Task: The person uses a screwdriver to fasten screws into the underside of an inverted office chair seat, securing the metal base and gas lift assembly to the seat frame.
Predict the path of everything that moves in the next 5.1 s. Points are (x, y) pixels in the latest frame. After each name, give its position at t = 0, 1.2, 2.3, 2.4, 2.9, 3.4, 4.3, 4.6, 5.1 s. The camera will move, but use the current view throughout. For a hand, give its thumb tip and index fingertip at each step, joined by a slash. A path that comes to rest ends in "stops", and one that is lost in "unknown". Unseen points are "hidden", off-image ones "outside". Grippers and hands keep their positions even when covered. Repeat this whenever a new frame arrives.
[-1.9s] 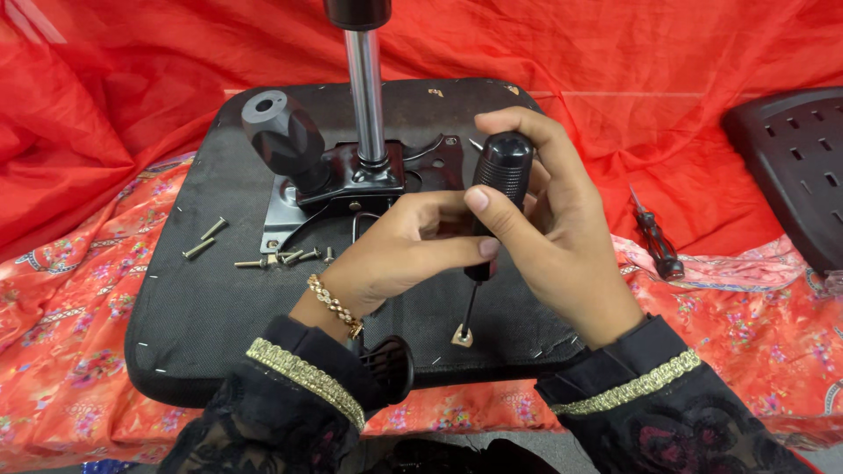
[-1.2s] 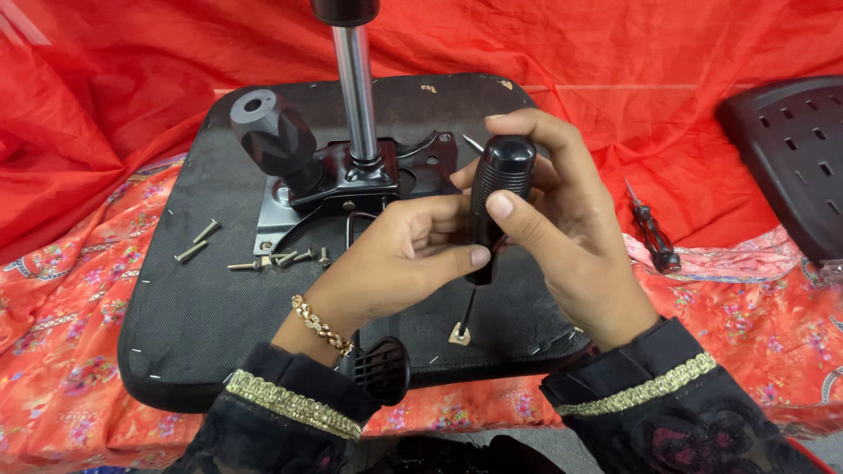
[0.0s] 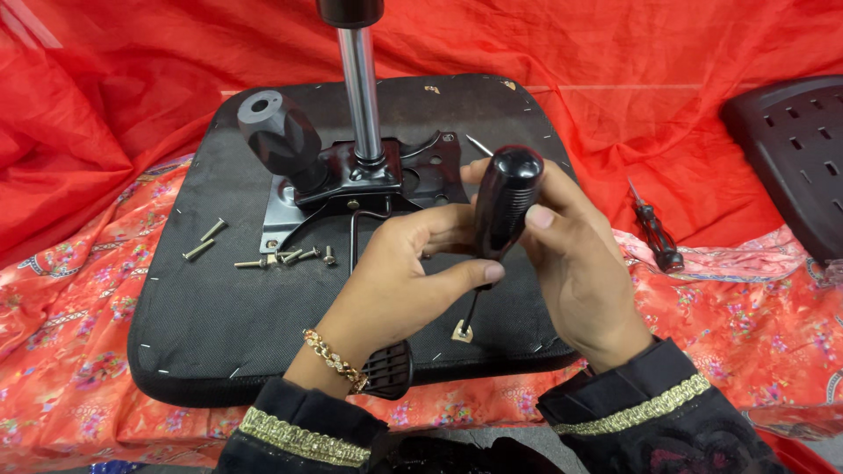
large black-handled screwdriver: (495, 229) (510, 229) (497, 226) (494, 229) (523, 231) (528, 225) (505, 217) (533, 231) (535, 230)
left hand: (504, 276)/(509, 224) (515, 277)/(499, 228) (516, 282)/(494, 240) (518, 283)/(496, 242) (523, 283)/(502, 240) (530, 275)/(505, 233) (511, 260)/(521, 222) (539, 284)/(513, 233) (526, 299)/(516, 209)
right hand: (526, 213)/(492, 175) (499, 225)/(496, 186) (495, 231)/(503, 167) (495, 234)/(498, 168) (501, 216)/(515, 146) (530, 212)/(533, 144) (523, 211)/(526, 162) (510, 216)/(520, 170) (521, 203)/(526, 152)

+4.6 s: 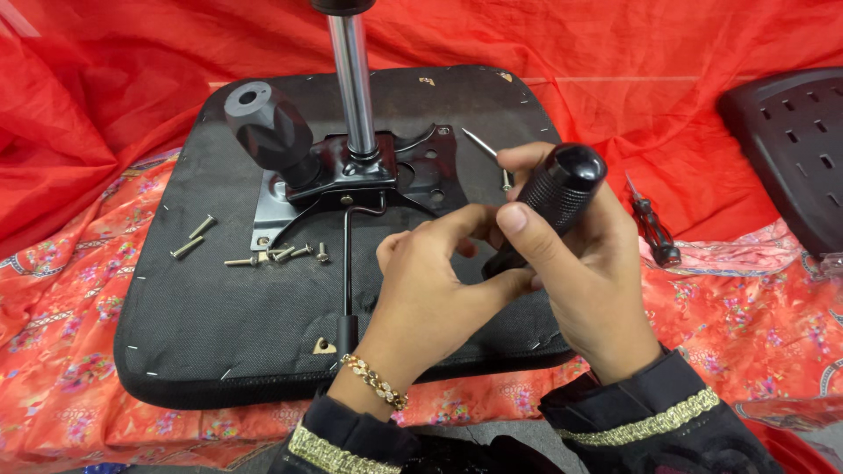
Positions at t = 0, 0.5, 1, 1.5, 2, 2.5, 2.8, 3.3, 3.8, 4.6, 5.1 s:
large black-handled screwdriver: (532, 228) (535, 227) (520, 221) (514, 221) (508, 216) (511, 208) (505, 220) (488, 215) (503, 212) (499, 216) (510, 218)
left hand: (539, 282)/(512, 229) (525, 298)/(515, 205) (452, 339)/(468, 322) (458, 350)/(462, 330) (455, 338)/(468, 323) (460, 342)/(457, 331) (453, 341)/(470, 329) (457, 337)/(476, 326) (462, 337)/(467, 318) (536, 269)/(543, 202) (531, 273)/(526, 213)
right hand: (510, 213)/(519, 165) (520, 199)/(526, 147) (505, 208)/(556, 120) (491, 207)/(544, 103) (490, 209)/(533, 102) (521, 205)/(543, 101) (487, 198)/(509, 97) (498, 211)/(519, 109) (509, 201)/(528, 114) (481, 201)/(495, 114) (483, 197)/(501, 114)

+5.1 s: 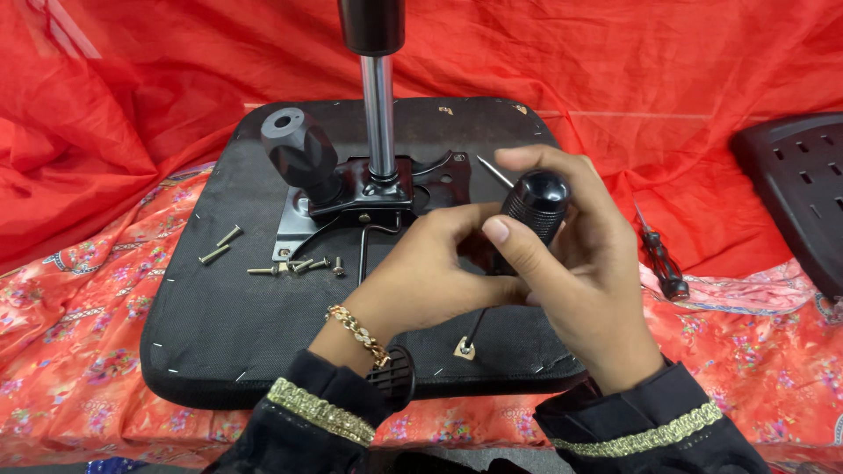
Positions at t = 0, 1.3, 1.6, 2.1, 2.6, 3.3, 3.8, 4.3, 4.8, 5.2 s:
large black-handled screwdriver: (515, 245) (502, 240) (517, 257) (518, 244) (518, 250) (507, 248) (501, 246) (498, 239) (476, 236) (462, 235)
left hand: (533, 297)/(531, 241) (511, 330)/(502, 238) (461, 350)/(486, 316) (460, 355)/(471, 347) (456, 363)/(477, 340) (469, 359)/(474, 347) (460, 362)/(477, 351) (467, 363)/(460, 345) (463, 360)/(478, 348) (468, 367)/(469, 348)
right hand: (489, 224)/(508, 151) (497, 246)/(513, 177) (492, 257)/(509, 200) (493, 241)/(518, 169) (489, 257)/(510, 168) (469, 254)/(524, 181) (460, 257)/(507, 184) (455, 252)/(513, 176) (480, 228)/(492, 166) (462, 233)/(453, 185)

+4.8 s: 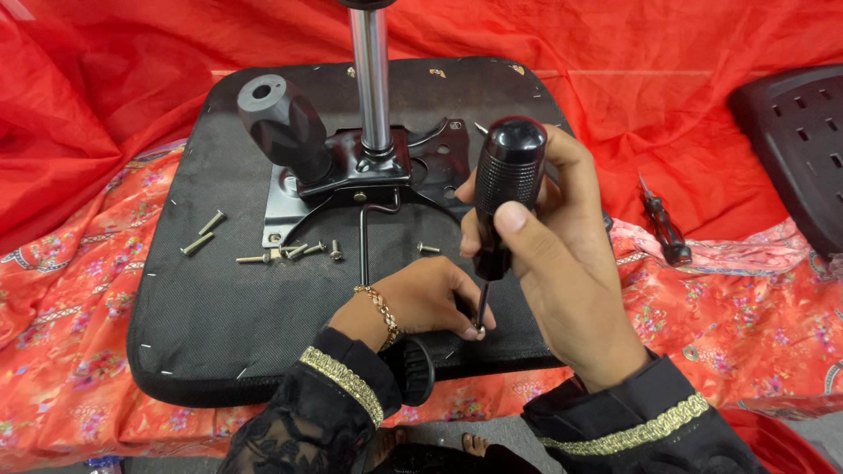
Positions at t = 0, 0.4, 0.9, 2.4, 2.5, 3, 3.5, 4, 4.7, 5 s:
large black-handled screwdriver: (499, 217) (482, 216) (502, 217) (533, 227) (524, 230) (512, 226) (502, 222) (540, 214) (536, 219) (528, 209)
right hand: (507, 210)/(515, 137) (485, 216)/(468, 160) (466, 228)/(511, 156) (493, 229)/(549, 151) (487, 233)/(533, 161) (466, 234)/(523, 159) (504, 220)/(485, 168) (538, 217)/(544, 162) (509, 227)/(535, 165) (506, 220)/(520, 142)

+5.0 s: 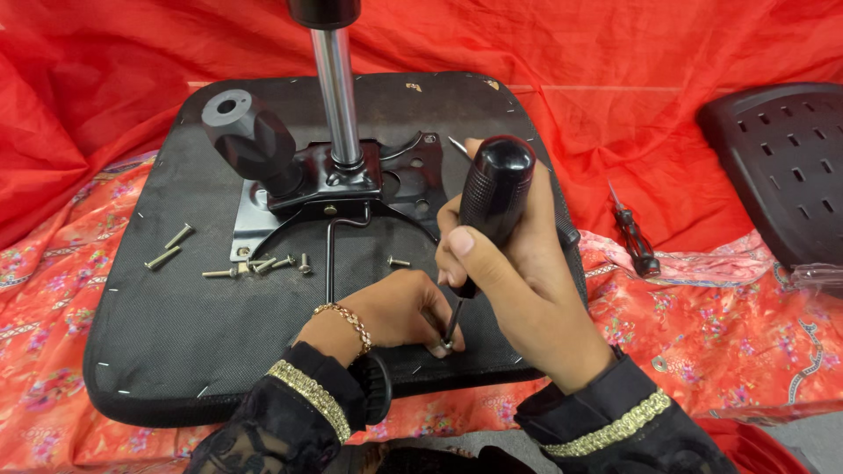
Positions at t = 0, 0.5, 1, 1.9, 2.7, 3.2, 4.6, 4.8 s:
large black-handled screwdriver: (481, 226) (470, 224) (483, 238) (595, 249) (576, 250) (590, 249) (607, 239) (616, 237)
left hand: (439, 354)/(459, 345) (442, 354)/(453, 344) (443, 353)/(459, 346) (443, 351)/(437, 339) (444, 356)/(443, 337) (452, 354)/(439, 334) (452, 353)/(427, 339) (459, 350)/(414, 338)
right hand: (457, 237)/(474, 160) (446, 230)/(461, 185) (416, 261)/(454, 198) (585, 193)/(588, 208) (561, 195)/(568, 217) (582, 192)/(587, 219) (614, 177)/(615, 194) (626, 177)/(627, 194)

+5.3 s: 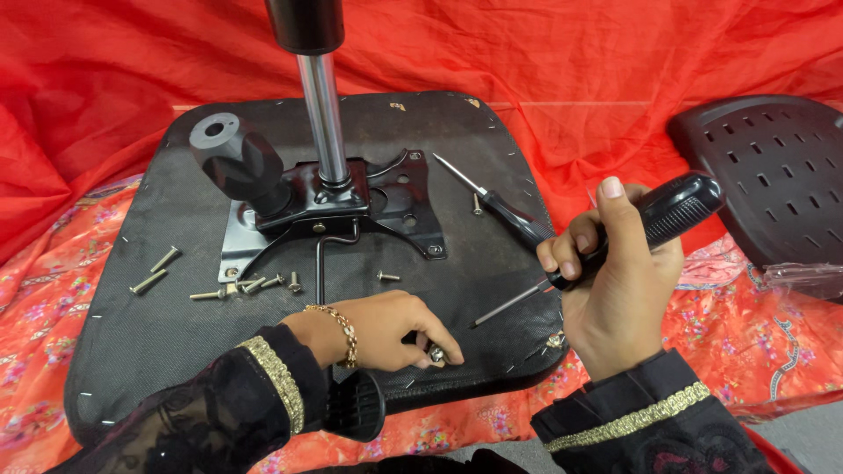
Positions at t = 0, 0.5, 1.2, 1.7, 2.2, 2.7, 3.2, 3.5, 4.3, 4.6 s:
large black-handled screwdriver: (606, 242) (607, 245) (603, 251) (623, 252) (638, 245) (666, 249) (663, 257) (661, 254) (634, 246) (639, 255)
silver screw: (436, 354) (439, 323) (389, 257) (385, 274) stops
left hand: (428, 366)/(454, 365) (455, 338)/(442, 324) (379, 272)/(395, 253) (371, 270)/(386, 259) (418, 280)/(423, 256) (491, 325)/(479, 301) (530, 352)/(531, 348) (542, 356)/(537, 345) (539, 348)/(535, 345) (531, 340)/(533, 334)
right hand: (612, 184)/(616, 204) (615, 186)/(618, 204) (606, 191)/(618, 216) (629, 204)/(640, 212) (655, 221)/(665, 212) (691, 212)/(685, 200) (671, 223)/(671, 212) (661, 222)/(668, 216) (606, 242)/(611, 216) (588, 241)/(611, 248)

